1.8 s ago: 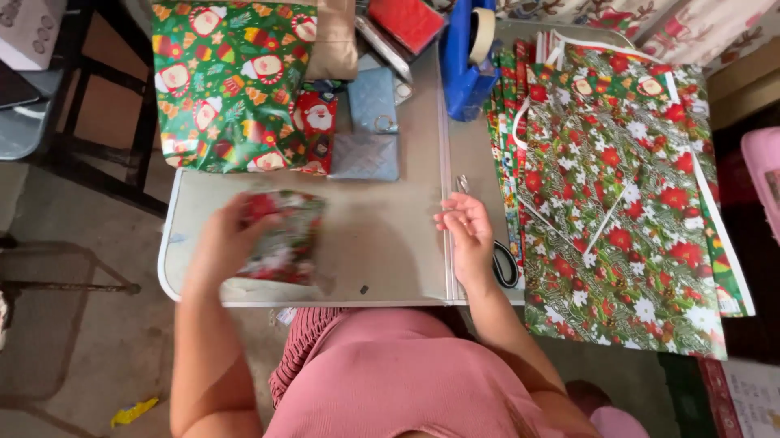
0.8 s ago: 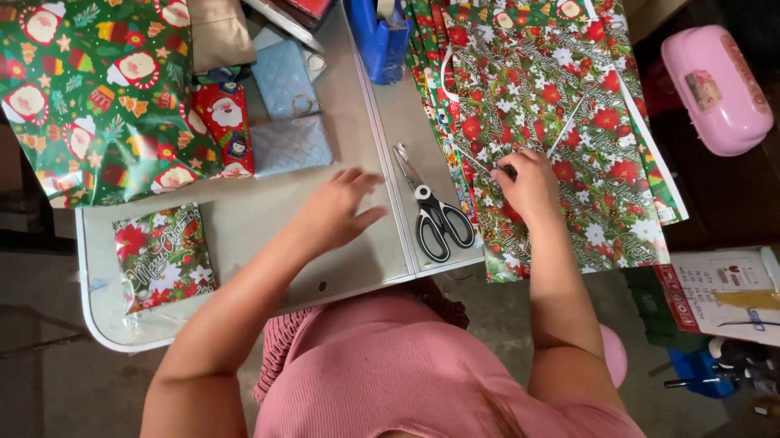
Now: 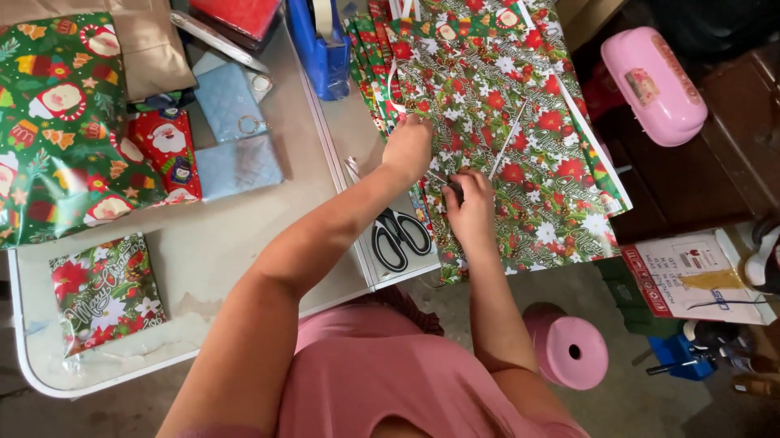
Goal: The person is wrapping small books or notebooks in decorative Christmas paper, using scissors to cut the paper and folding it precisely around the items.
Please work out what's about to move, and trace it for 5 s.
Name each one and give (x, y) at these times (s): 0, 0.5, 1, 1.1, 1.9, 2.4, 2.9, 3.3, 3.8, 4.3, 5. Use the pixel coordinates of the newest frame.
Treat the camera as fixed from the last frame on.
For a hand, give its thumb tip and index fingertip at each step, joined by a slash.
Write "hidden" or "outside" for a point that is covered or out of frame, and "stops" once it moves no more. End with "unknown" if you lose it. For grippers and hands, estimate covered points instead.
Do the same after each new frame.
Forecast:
small cut sheet of poinsettia wrapping paper: (469, 136) (397, 42) (251, 245) (245, 243) (275, 234) (267, 230) (268, 229) (270, 227) (272, 227) (273, 226) (266, 229)
left hand: (422, 146)/(425, 135) (374, 88)/(390, 72) (328, 291)/(338, 276) (319, 291)/(328, 272) (268, 283)/(235, 255) (274, 276)/(264, 271) (266, 283)/(257, 267) (265, 278)/(261, 266) (264, 273)/(263, 266) (266, 272)/(264, 267) (312, 299)/(298, 266)
right hand: (443, 188)/(452, 178) (452, 183)/(461, 179) (337, 266)/(322, 267) (325, 282)/(313, 269) (344, 244)/(339, 227) (317, 272)/(307, 260) (319, 268)/(311, 256) (319, 266)/(311, 254) (320, 266)/(313, 254) (320, 266)/(313, 254) (312, 267)/(311, 256)

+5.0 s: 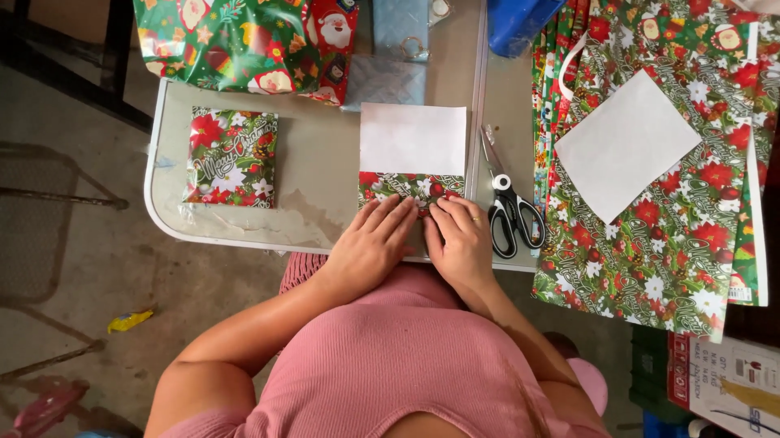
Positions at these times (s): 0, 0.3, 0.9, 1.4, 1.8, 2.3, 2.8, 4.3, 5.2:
small cut sheet of poinsettia wrapping paper: (412, 162) (412, 161) (412, 162) (412, 162) (411, 162) (412, 163) (417, 168) (388, 182) (387, 181)
left hand: (414, 247)/(416, 211) (413, 246)/(414, 213) (414, 246)/(416, 216) (413, 243)/(414, 213) (410, 242)/(410, 213) (367, 234)/(363, 219) (426, 160)/(443, 83) (368, 196)/(365, 186) (370, 191)/(363, 186)
right hand: (426, 216)/(429, 205) (423, 216)/(429, 206) (419, 222)/(415, 210) (420, 222)/(416, 214) (418, 222)/(413, 215) (455, 224)/(454, 218) (453, 215)/(457, 212) (431, 213)/(446, 190) (424, 230)/(424, 213)

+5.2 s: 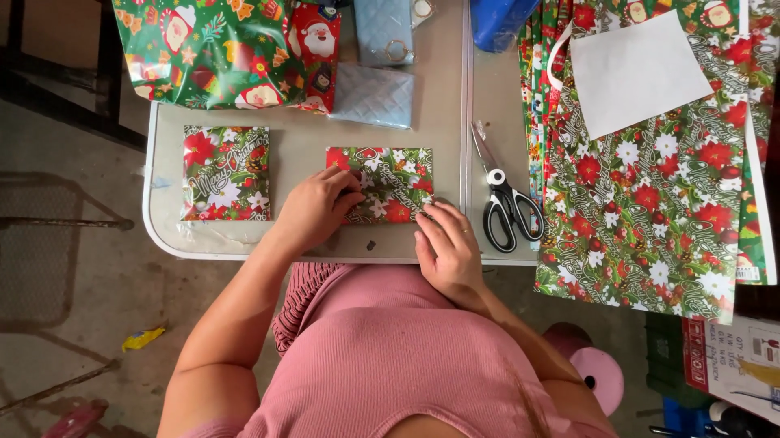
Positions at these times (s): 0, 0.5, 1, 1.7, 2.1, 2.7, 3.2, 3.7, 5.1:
left hand: (363, 195)/(356, 191) (365, 195)/(357, 189) (366, 193)/(357, 187) (359, 194)/(348, 178) (418, 258)/(406, 202) (389, 268)/(350, 204) (369, 268)/(353, 209) (409, 270)/(415, 218) (357, 231)/(373, 230)
right hand: (418, 231)/(417, 215) (414, 230)/(413, 214) (413, 230)/(414, 213) (411, 223)/(412, 214) (408, 219)/(409, 213) (405, 215)/(405, 208) (396, 210)/(419, 203) (423, 215)/(433, 208) (415, 246)/(411, 199)

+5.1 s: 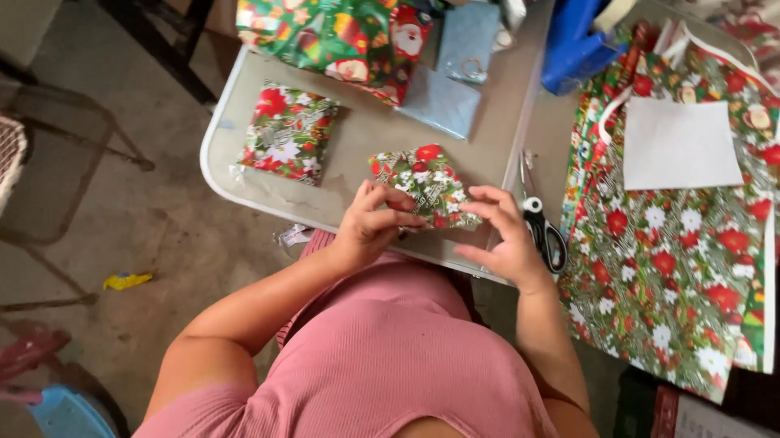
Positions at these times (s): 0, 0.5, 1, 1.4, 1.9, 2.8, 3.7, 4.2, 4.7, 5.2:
small cut sheet of poinsettia wrapping paper: (423, 187) (443, 191) (446, 185) (444, 184) (443, 182) (443, 191) (451, 196) (451, 196) (428, 199) (426, 194)
left hand: (406, 220)/(422, 223) (407, 234)/(414, 225) (414, 230)/(414, 230) (419, 240)/(420, 221) (416, 213)/(429, 197) (439, 209)/(403, 169) (635, 67)/(639, 61) (615, 60)/(604, 60) (420, 169)/(421, 156) (421, 184)/(412, 179)
right hand: (454, 250)/(463, 204) (459, 247)/(457, 244) (459, 245)/(458, 242) (455, 242)/(459, 232) (507, 222)/(509, 213) (629, 89)/(627, 92) (584, 120)/(575, 127) (577, 121)/(568, 134) (473, 206)/(468, 202) (462, 213)/(464, 187)

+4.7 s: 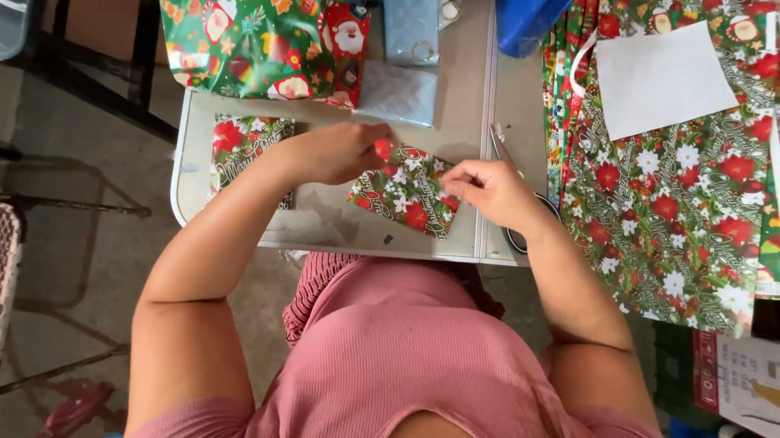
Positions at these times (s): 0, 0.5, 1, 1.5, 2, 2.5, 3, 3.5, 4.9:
small cut sheet of poinsettia wrapping paper: (406, 189) (405, 183) (404, 184) (408, 184) (409, 182) (403, 180) (409, 182) (411, 205) (428, 177)
left hand: (387, 163)/(387, 149) (396, 175)/(387, 171) (394, 177)/(383, 171) (396, 180)/(380, 169) (390, 179)/(376, 157) (433, 267)/(435, 193) (394, 268)/(370, 176) (427, 256)/(433, 239) (422, 228)/(426, 224)
right hand: (449, 187)/(443, 184) (442, 195)/(438, 169) (439, 200)/(444, 183) (438, 200)/(455, 191) (444, 203)/(466, 196) (447, 201)/(469, 193) (454, 204)/(471, 192) (458, 200)/(455, 188) (458, 222)/(455, 223)

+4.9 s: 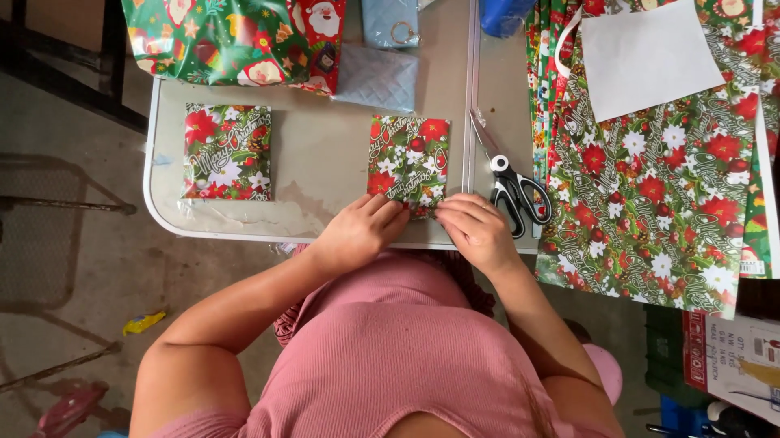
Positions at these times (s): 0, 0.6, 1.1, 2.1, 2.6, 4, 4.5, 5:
left hand: (401, 220)/(405, 215) (408, 216)/(394, 210) (408, 209)/(392, 206) (406, 211)/(390, 204) (405, 211)/(389, 206) (377, 218)/(367, 207) (367, 206)/(368, 202) (375, 209)/(361, 203)
right hand: (438, 212)/(434, 213) (439, 212)/(444, 215) (436, 213)/(445, 215) (422, 218)/(427, 211) (416, 217)/(425, 206) (400, 213)/(423, 207) stops

